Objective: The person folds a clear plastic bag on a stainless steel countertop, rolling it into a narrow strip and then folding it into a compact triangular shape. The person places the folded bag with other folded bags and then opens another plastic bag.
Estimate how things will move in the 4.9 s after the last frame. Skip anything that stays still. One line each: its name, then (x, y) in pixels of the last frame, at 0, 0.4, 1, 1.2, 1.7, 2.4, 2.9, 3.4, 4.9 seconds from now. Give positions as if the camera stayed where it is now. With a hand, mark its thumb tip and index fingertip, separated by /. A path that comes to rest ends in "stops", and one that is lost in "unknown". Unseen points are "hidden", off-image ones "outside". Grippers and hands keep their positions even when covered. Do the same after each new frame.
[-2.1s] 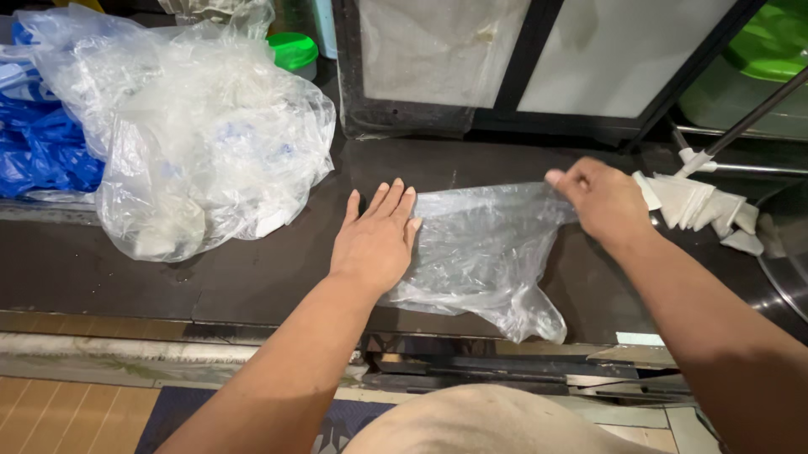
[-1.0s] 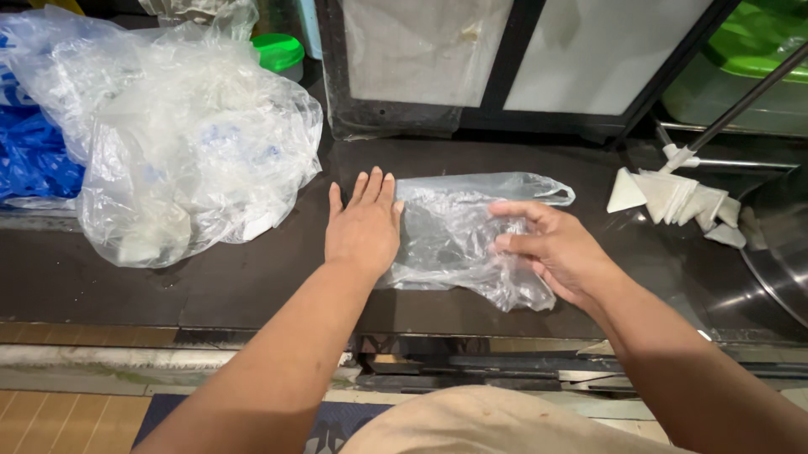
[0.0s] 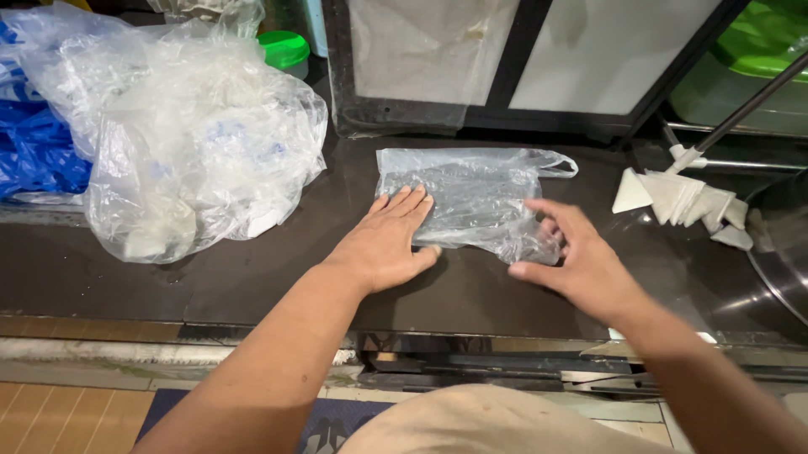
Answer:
clear plastic bag with handles: (470, 202) (473, 201) (472, 202) (470, 203) (465, 206) (466, 211) (464, 207) (465, 207) (469, 224)
left hand: (434, 249)/(426, 196) (418, 238)/(428, 197) (383, 245)/(434, 200) (378, 250)/(434, 207) (423, 243)/(439, 232) (424, 254)/(421, 203) (368, 208)/(370, 169) (389, 222)/(355, 203) (437, 223)/(421, 183)
right hand: (522, 275)/(531, 212) (600, 246)/(606, 214) (609, 252)/(608, 241) (603, 256)/(592, 248) (584, 226)/(584, 222) (507, 245)/(523, 206) (478, 264)/(468, 235) (476, 269)/(463, 248) (544, 294)/(538, 276)

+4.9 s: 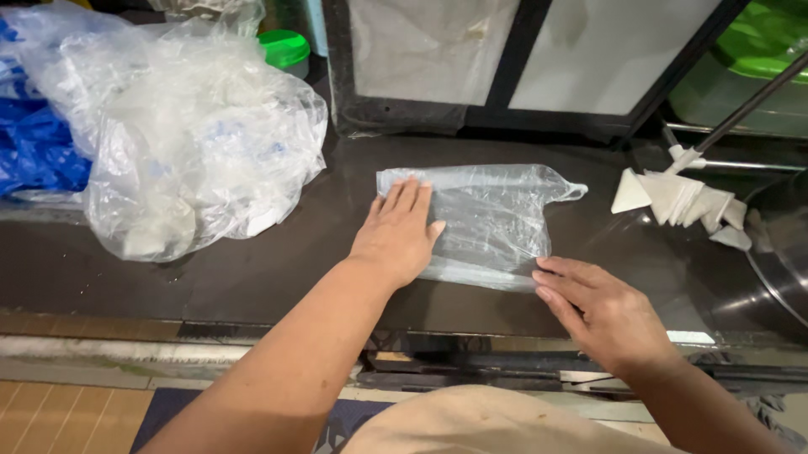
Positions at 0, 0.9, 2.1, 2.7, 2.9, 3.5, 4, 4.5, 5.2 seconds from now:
left hand: (438, 224)/(423, 183) (447, 219)/(429, 174) (444, 226)/(439, 182) (445, 224)/(442, 183) (446, 225)/(440, 183) (447, 224)/(438, 182) (446, 226)/(450, 188) (442, 232)/(450, 203) (464, 271)/(440, 197)
right hand: (546, 296)/(540, 277) (542, 188)/(553, 184) (564, 157)/(572, 187) (540, 174)/(546, 178) (542, 178)/(548, 189) (585, 141)/(572, 181) (565, 175)/(574, 188) (552, 171)/(574, 190) (554, 187)/(573, 183)

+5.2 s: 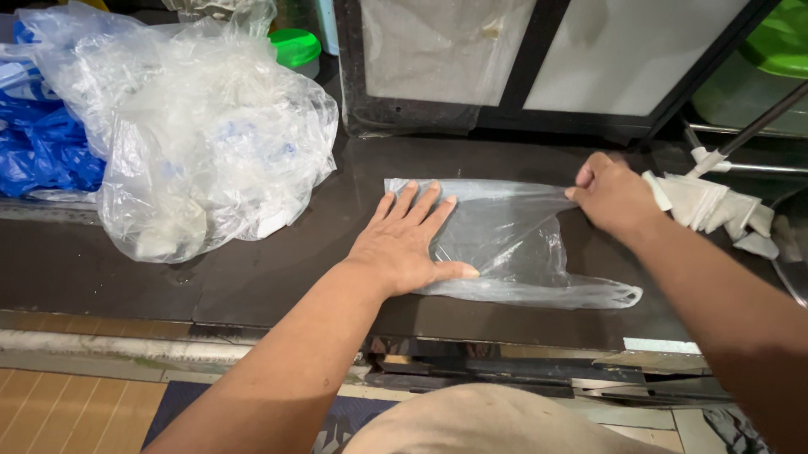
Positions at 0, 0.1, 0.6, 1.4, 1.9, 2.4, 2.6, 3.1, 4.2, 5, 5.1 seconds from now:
clear plastic bag with handles: (486, 241) (486, 241) (487, 241) (484, 240) (484, 240) (484, 237) (484, 235) (485, 234) (493, 199) (492, 226) (492, 228)
left hand: (473, 274)/(449, 198) (473, 274)/(449, 197) (475, 276)/(449, 198) (475, 281)/(438, 193) (450, 231)/(441, 193) (450, 246)/(453, 220) (471, 301)/(464, 237) (459, 275)/(460, 267) (416, 207)/(409, 217) (399, 210)/(383, 187) (400, 210)/(385, 186)
right hand: (567, 188)/(586, 183) (569, 182)/(587, 179) (561, 238)/(585, 246) (477, 207)/(476, 170) (518, 209)/(539, 178) (485, 252)/(490, 207) (486, 261)/(494, 216) (513, 308)/(514, 258) (585, 231)/(568, 208) (556, 222)/(557, 243) (555, 224)/(552, 242)

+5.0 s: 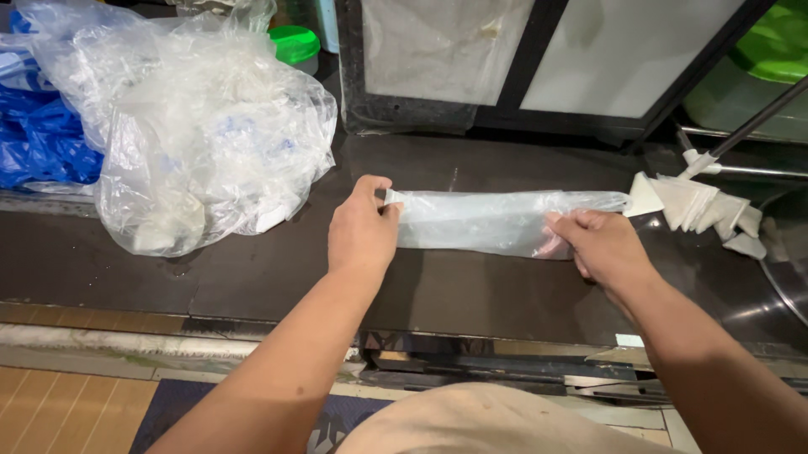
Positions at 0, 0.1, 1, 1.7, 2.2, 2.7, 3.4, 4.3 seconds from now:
left hand: (397, 205)/(381, 183) (398, 205)/(384, 182) (454, 243)/(444, 203) (453, 242)/(455, 206) (454, 243)/(442, 200) (425, 233)/(412, 191) (428, 260)/(425, 228) (410, 199)/(399, 198)
right hand: (551, 219)/(552, 240) (550, 221)/(547, 239) (553, 229)/(555, 248) (524, 207)/(525, 186) (505, 226)/(536, 193) (560, 239)/(590, 209) (546, 265)/(542, 246) (559, 218)/(565, 221)

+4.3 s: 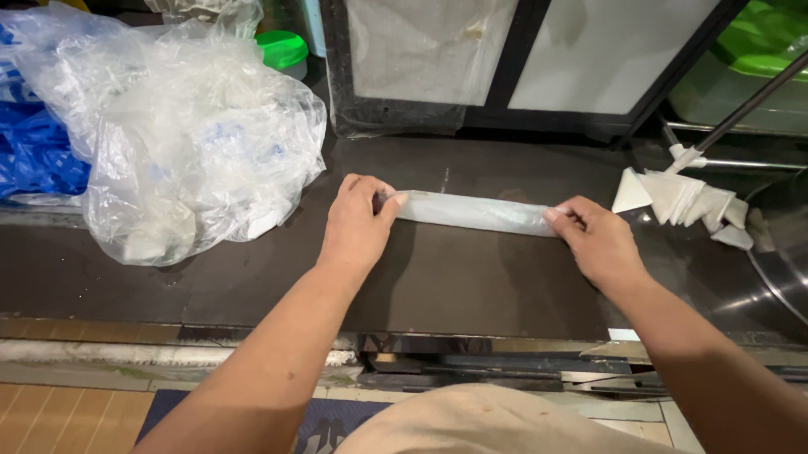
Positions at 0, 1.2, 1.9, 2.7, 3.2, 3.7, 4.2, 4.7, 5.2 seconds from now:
clear plastic bag with handles: (482, 213) (487, 216) (486, 216) (485, 220) (487, 220) (492, 218) (490, 220) (496, 219) (498, 218)
left hand: (399, 200)/(388, 200) (443, 224)/(444, 188) (453, 245)/(450, 208) (423, 239)/(411, 199) (400, 237)/(392, 198) (404, 238)/(395, 199) (390, 218)/(374, 186) (401, 208)/(385, 188) (391, 208)/(384, 185)
right hand: (548, 217)/(555, 220) (537, 216)/(559, 226) (506, 217)/(501, 189) (518, 249)/(535, 206) (547, 249)/(564, 212) (455, 214)/(444, 202) (431, 226)/(424, 214) (430, 223)/(418, 209) (435, 224)/(413, 211)

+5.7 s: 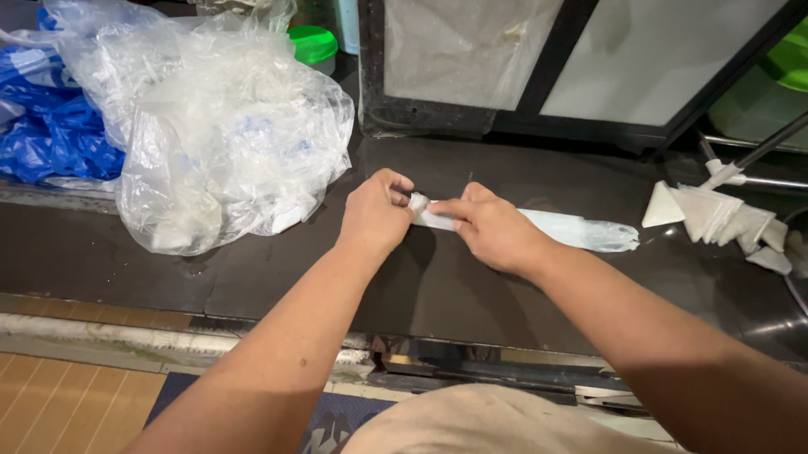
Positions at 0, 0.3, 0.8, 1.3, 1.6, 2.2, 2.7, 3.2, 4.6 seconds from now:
left hand: (412, 207)/(406, 187) (410, 214)/(404, 191) (410, 218)/(417, 203) (407, 234)/(427, 218) (410, 236)/(427, 224) (409, 241)/(412, 232) (419, 216)/(404, 205) (421, 209)/(417, 206) (430, 209)/(417, 189)
right hand: (456, 225)/(431, 209) (457, 238)/(425, 221) (459, 227)/(439, 206) (459, 229)/(438, 207) (462, 228)/(440, 202) (469, 238)/(430, 216) (469, 238)/(435, 216) (478, 244)/(442, 218) (476, 242)/(440, 210)

